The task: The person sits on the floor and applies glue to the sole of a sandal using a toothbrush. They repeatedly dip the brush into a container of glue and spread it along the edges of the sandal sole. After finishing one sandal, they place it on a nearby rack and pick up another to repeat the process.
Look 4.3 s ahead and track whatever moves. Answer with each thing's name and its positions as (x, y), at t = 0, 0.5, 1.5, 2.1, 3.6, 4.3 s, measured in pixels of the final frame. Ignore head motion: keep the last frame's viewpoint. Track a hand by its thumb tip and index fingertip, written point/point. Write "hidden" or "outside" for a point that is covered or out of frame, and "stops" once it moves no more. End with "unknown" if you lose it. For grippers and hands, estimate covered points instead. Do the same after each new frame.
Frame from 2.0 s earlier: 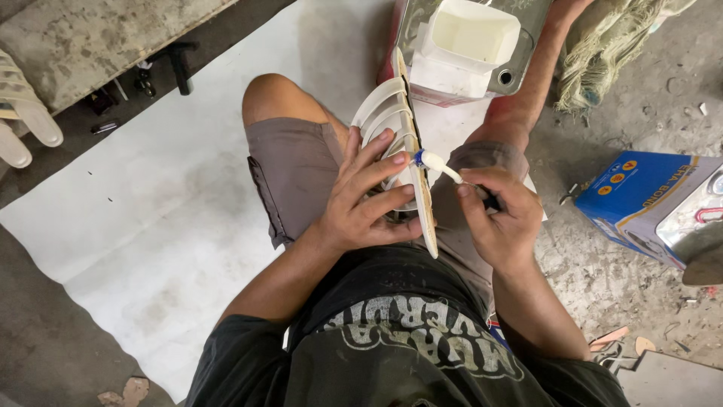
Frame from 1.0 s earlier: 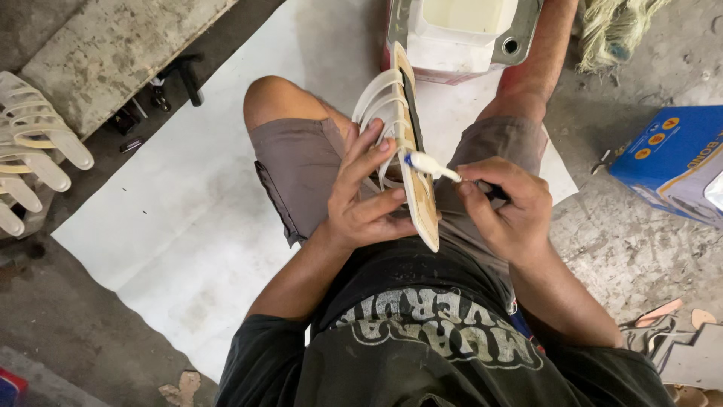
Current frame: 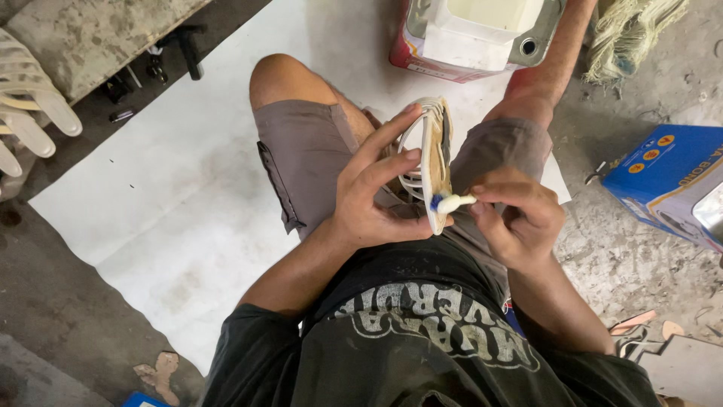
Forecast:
white and blue toothbrush: (479, 199) (541, 23) (488, 155) (504, 151) (488, 177) (484, 205)
white strappy sandal: (432, 162) (415, 174) (445, 170) (446, 184) (418, 189) (406, 175)
left hand: (449, 222)/(421, 151) (360, 112)/(410, 124) (434, 211)/(436, 139) (431, 203)/(434, 124) (382, 159)/(400, 90) (365, 173)/(381, 94)
right hand: (478, 200)/(481, 191) (543, 28)/(543, 21) (489, 158)/(493, 148) (501, 153)/(510, 141) (484, 174)/(491, 169) (484, 194)/(485, 186)

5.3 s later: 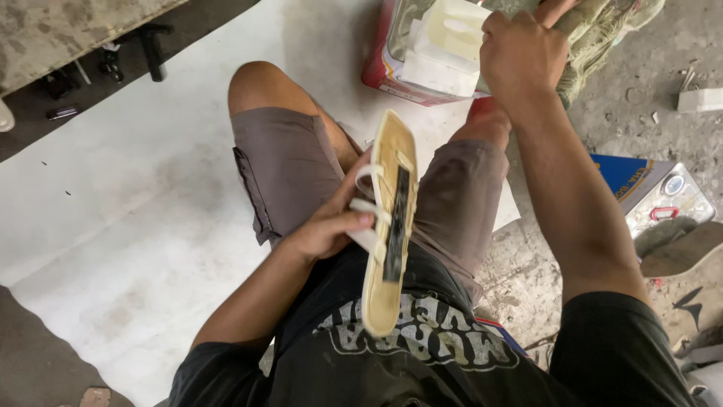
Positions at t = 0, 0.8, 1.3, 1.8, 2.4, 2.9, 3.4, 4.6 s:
white and blue toothbrush: (488, 36) (453, 178) (465, 188) (462, 194) (465, 204) (471, 220) (472, 217) (499, 153)
white strappy sandal: (390, 217) (397, 167) (392, 164) (397, 165) (391, 156) (377, 149) (376, 148) (419, 121)
left hand: (371, 221)/(374, 147) (395, 181)/(361, 99) (390, 183)/(354, 102) (403, 227)/(355, 109) (405, 227)/(344, 107) (397, 208)/(318, 98) (394, 203)/(314, 97) (426, 155)/(413, 102)
right hand: (494, 40)/(493, 35) (454, 180)/(459, 171) (465, 186)/(469, 178) (459, 194)/(467, 187) (462, 203)/(469, 197) (469, 215)/(474, 208) (470, 212)/(475, 204) (466, 150)/(484, 146)

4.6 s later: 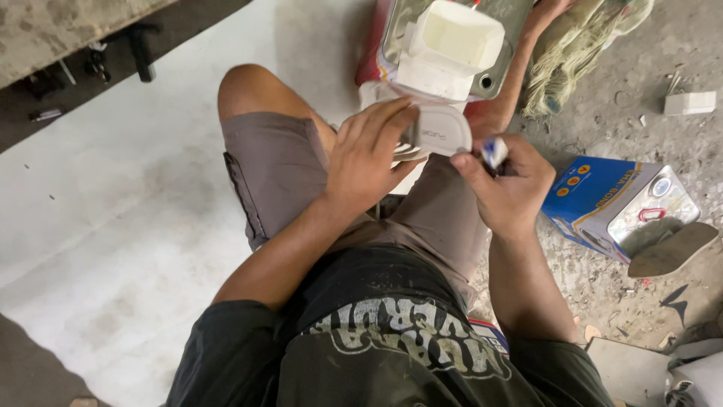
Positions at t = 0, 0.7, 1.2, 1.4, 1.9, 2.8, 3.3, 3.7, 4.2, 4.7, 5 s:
white and blue toothbrush: (495, 158) (522, 85) (445, 176) (443, 187) (455, 179) (473, 142) (477, 153) (489, 167) (474, 181) (474, 175) (487, 189)
white strappy sandal: (416, 127) (387, 131) (405, 119) (402, 114) (407, 134) (432, 161) (425, 178) (424, 178) (415, 173) (415, 170) (414, 164)
left hand: (423, 160)/(410, 108) (399, 169)/(365, 122) (407, 175)/(396, 171) (406, 170)/(396, 160) (416, 175)/(390, 112) (426, 175)/(417, 95) (417, 161)/(416, 86) (416, 162)/(417, 84) (407, 158)/(404, 80) (412, 157)/(404, 84) (399, 155)/(393, 83)
right hand: (462, 155)/(479, 152) (527, 91)/(526, 82) (447, 185)/(442, 172) (443, 189)/(441, 178) (455, 179)/(455, 170) (473, 147)/(480, 136) (475, 152)/(481, 141) (484, 165)/(493, 156) (472, 176)/(477, 172) (470, 173)/(477, 168) (485, 191)/(487, 180)

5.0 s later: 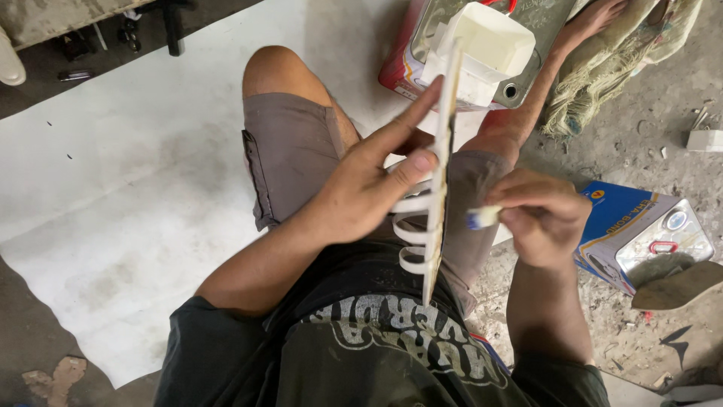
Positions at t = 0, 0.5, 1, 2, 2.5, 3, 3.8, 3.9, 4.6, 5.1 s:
white and blue toothbrush: (504, 208) (520, 55) (497, 163) (472, 198) (474, 224) (476, 216) (498, 153) (509, 150) (617, 148) (654, 107)
white strappy sandal: (436, 175) (409, 207) (406, 163) (421, 176) (414, 166) (421, 169) (437, 163) (436, 162) (498, 177) (505, 139)
left hand: (424, 165)/(426, 93) (385, 178)/(394, 158) (393, 170)/(382, 99) (417, 201)/(400, 116) (407, 185)/(392, 104) (412, 187)/(397, 110) (424, 202)/(428, 135) (436, 214)/(427, 131) (441, 248)/(441, 203) (477, 163)/(484, 70)
right hand: (502, 210)/(505, 199) (530, 60)/(530, 52) (496, 160)/(494, 151) (473, 197)/(478, 192) (472, 222)/(477, 215) (474, 214)/(481, 210) (502, 161)/(484, 145) (517, 169)/(492, 147) (576, 170)/(575, 166) (564, 129)/(592, 141)

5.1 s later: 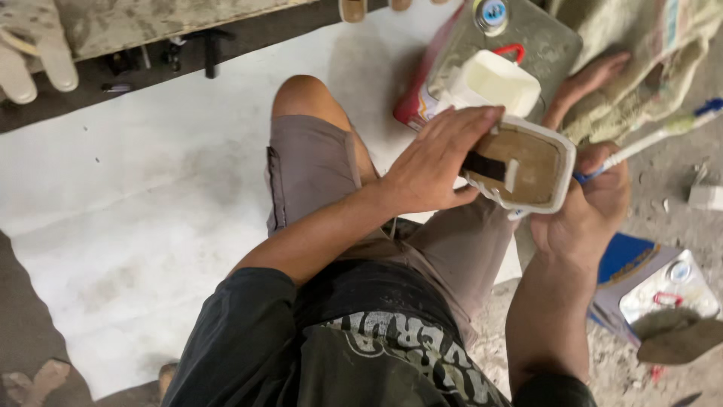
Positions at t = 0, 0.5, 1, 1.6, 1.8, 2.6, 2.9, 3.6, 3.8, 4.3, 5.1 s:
white and blue toothbrush: (633, 149) (606, 160) (548, 226) (547, 223) (547, 226) (561, 232) (550, 231) (552, 229) (548, 228) stops
white strappy sandal: (508, 164) outside outside outside outside (308, 2) stops
left hand: (482, 188)/(493, 106) (373, 9)/outside outside outside outside (468, 359)/outside (471, 383)/outside (492, 399)/outside (505, 404)/outside outside (592, 374)/(671, 349)
right hand: (558, 162)/(582, 174) (569, 154)/(585, 147) (561, 210)/(546, 209) (557, 208)/(544, 208) (556, 209)/(541, 207) (549, 208)/(544, 209) (553, 210)/(550, 213) (553, 210)/(551, 213) (553, 208)/(550, 212) (554, 210)/(548, 212) (553, 218)/(547, 215)

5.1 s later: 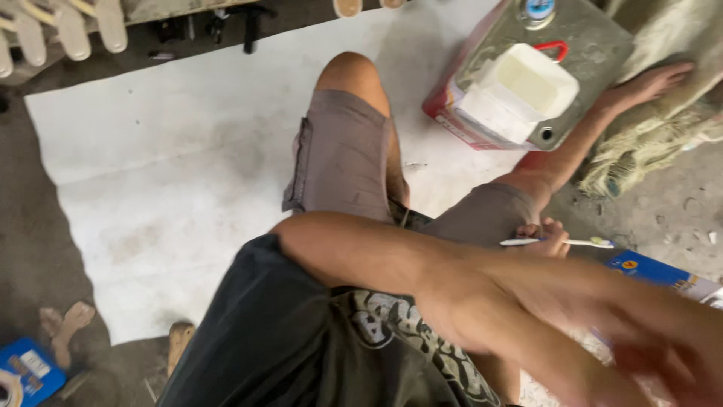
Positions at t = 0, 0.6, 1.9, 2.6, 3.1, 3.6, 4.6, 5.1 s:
white and blue toothbrush: (556, 241) (545, 221) hidden (476, 207) (517, 156) (556, 102) (473, 189) (472, 210)
white strappy sandal: (108, 18) hidden (206, 65) (424, 141) (411, 187) (406, 177) (429, 136) (427, 137)
left hand: (587, 389)/(671, 374) (264, 258)/(261, 254) (202, 116)/(203, 118) (356, 137)/(388, 105) (382, 162)/(410, 149) (399, 192)/(393, 144) (429, 205)/(433, 177) (431, 214)/(427, 179)
right hand: (564, 236)/(559, 232) (542, 205)/(538, 202) (487, 154)/(495, 144) (419, 224)/(461, 209) (520, 165)/(523, 159) (562, 114)/(557, 101) (476, 192)/(481, 187) (474, 207)/(478, 203)

